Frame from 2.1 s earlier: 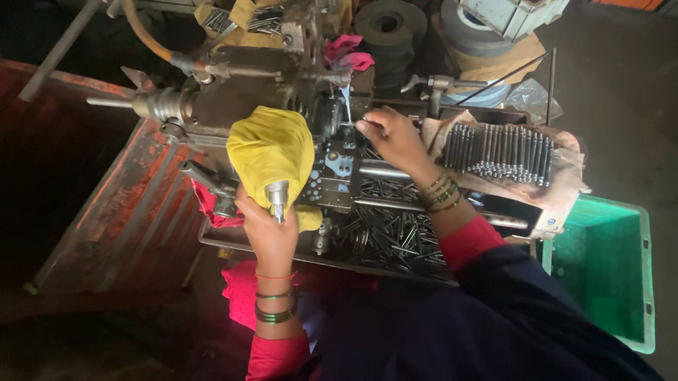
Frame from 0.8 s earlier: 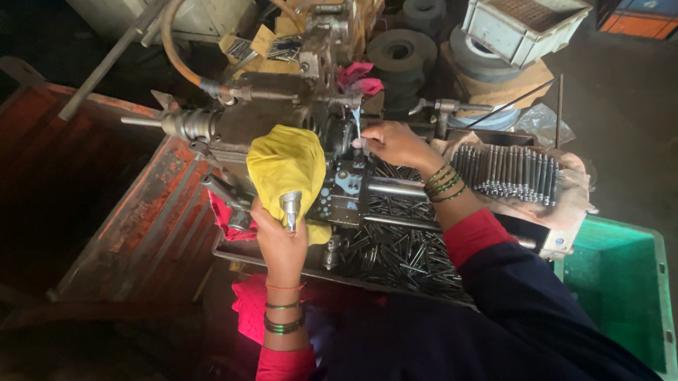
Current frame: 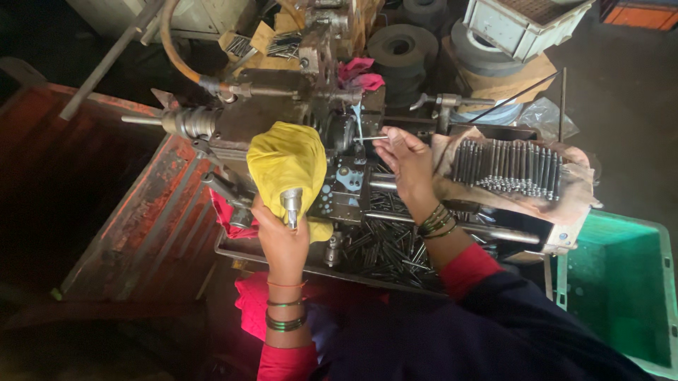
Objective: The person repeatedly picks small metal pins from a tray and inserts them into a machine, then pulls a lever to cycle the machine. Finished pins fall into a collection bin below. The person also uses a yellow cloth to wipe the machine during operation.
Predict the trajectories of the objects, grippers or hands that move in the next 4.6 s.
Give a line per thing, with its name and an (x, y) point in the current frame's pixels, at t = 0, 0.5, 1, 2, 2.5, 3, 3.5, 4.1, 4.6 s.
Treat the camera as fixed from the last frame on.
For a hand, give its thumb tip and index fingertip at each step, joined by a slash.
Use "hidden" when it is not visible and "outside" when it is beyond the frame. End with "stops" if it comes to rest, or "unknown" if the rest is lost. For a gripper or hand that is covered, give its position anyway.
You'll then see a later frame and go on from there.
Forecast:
lever wrapped in yellow cloth: (287, 168) (286, 163) (285, 160) (285, 156) (284, 155) (283, 154) (281, 155) (284, 153) (272, 159)
small metal pin: (371, 139) (367, 133) (358, 130) (353, 130) (353, 130) (351, 128) (350, 127) (355, 124) (358, 130)
left hand: (301, 211)/(264, 189) (299, 204)/(266, 182) (298, 200)/(265, 178) (296, 199)/(264, 177) (296, 199)/(262, 177) (294, 199)/(260, 176) (292, 200)/(258, 176) (297, 193)/(262, 173) (291, 195)/(252, 179)
right hand: (393, 131)/(383, 130) (387, 136)/(381, 118) (381, 143)/(367, 125) (378, 149)/(366, 130) (376, 150)/(364, 129) (377, 148)/(363, 127) (375, 146)/(362, 126) (377, 145)/(366, 126) (452, 136)/(457, 120)

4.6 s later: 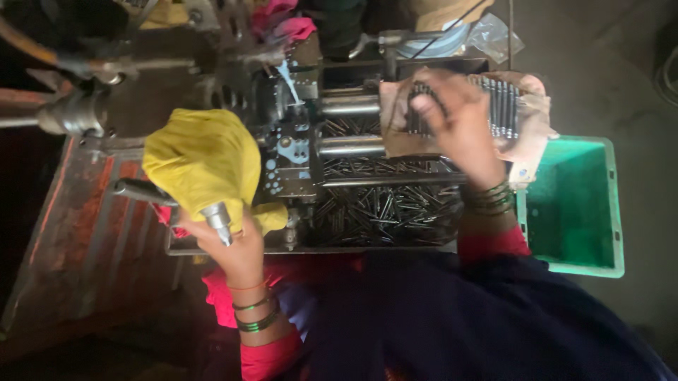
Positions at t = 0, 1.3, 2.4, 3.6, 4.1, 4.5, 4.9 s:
lever wrapped in yellow cloth: (204, 164) (219, 170) stops
small metal pin: hidden (438, 111) (368, 120) stops
left hand: (240, 202)/(184, 195) (255, 209)/(204, 199) (251, 210)/(201, 198) (249, 213)/(198, 198) stops
right hand: (417, 101)/(421, 79) (443, 101)/(444, 93) (356, 118)/(357, 106) (356, 121)/(354, 104) stops

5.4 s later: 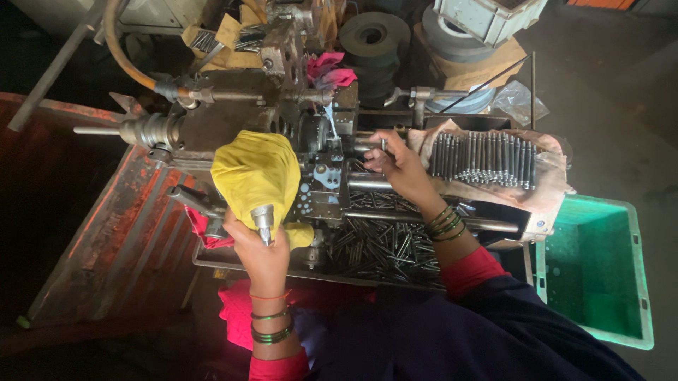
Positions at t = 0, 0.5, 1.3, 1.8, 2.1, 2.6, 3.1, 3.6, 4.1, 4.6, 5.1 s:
small metal pin: (383, 155) (381, 154) (378, 157) (378, 157) (381, 155) (382, 156) (364, 148) hidden hidden hidden hidden
right hand: (374, 154)/(371, 139) (374, 154)/(371, 144) (372, 157)/(367, 152) (374, 160)/(368, 150) (377, 158)/(370, 149) (377, 159)/(372, 152) (357, 153)/(359, 147) (334, 144)/(342, 143) (328, 148)/(338, 148) (335, 148)/(340, 146) (351, 143)/(359, 149)

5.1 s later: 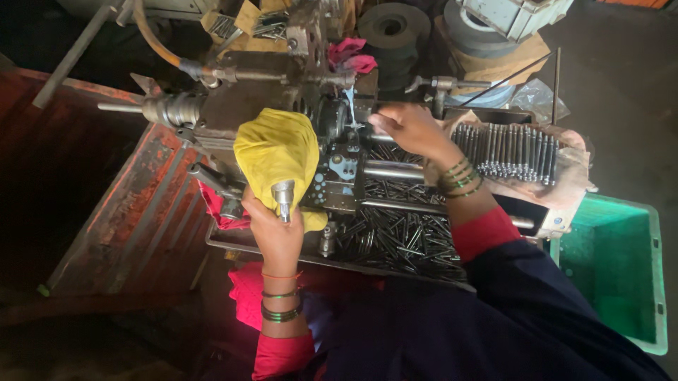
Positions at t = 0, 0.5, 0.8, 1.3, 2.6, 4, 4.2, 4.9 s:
small metal pin: hidden hidden (362, 126) (366, 124) (346, 119) stops
right hand: (371, 121)/(378, 129) (351, 125)/(364, 131) (380, 123)/(384, 128) (389, 114)/(380, 112) (373, 140)/(358, 119) (378, 143)/(363, 123) stops

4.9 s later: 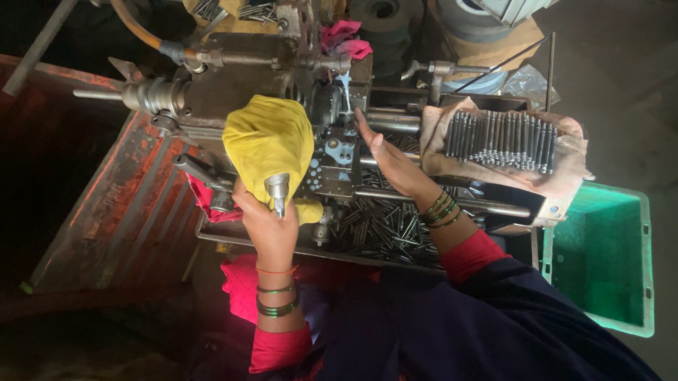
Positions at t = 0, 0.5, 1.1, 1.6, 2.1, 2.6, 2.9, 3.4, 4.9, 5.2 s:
small metal pin: hidden hidden hidden hidden (563, 133) (440, 143) (407, 127) (394, 130) (386, 137) (388, 136)
right hand: (379, 137)/(361, 114) (373, 150)/(372, 116) (570, 115)/(573, 121) (546, 124)/(558, 124) (553, 127)/(568, 132) (461, 107)/(453, 115) (411, 101)/(401, 107) (391, 109)/(383, 115) (381, 113)/(374, 117) (382, 113)/(376, 115)

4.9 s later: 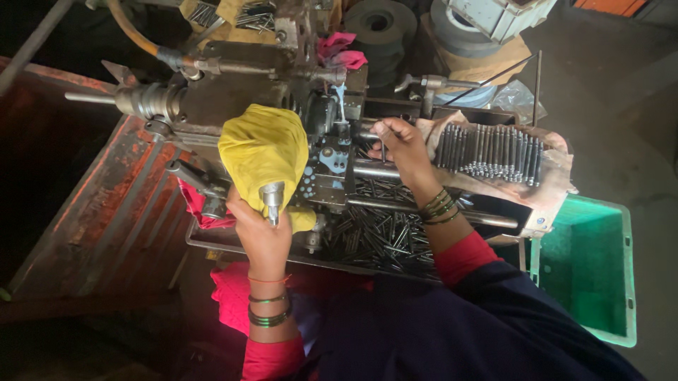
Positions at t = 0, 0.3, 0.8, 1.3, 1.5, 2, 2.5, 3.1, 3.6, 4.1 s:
small metal pin: (383, 147) (385, 146) (387, 144) (386, 142) (386, 142) (387, 145) (381, 147) (383, 146) (384, 146) (372, 128)
right hand: (379, 123)/(372, 127) (380, 124)/(374, 126) (382, 122)/(374, 124) (380, 122)/(374, 124) (381, 123)/(375, 123) (377, 126)/(374, 124) (373, 127)/(369, 125) (372, 128)/(370, 124) (373, 128)/(370, 122) (360, 120)/(360, 123)

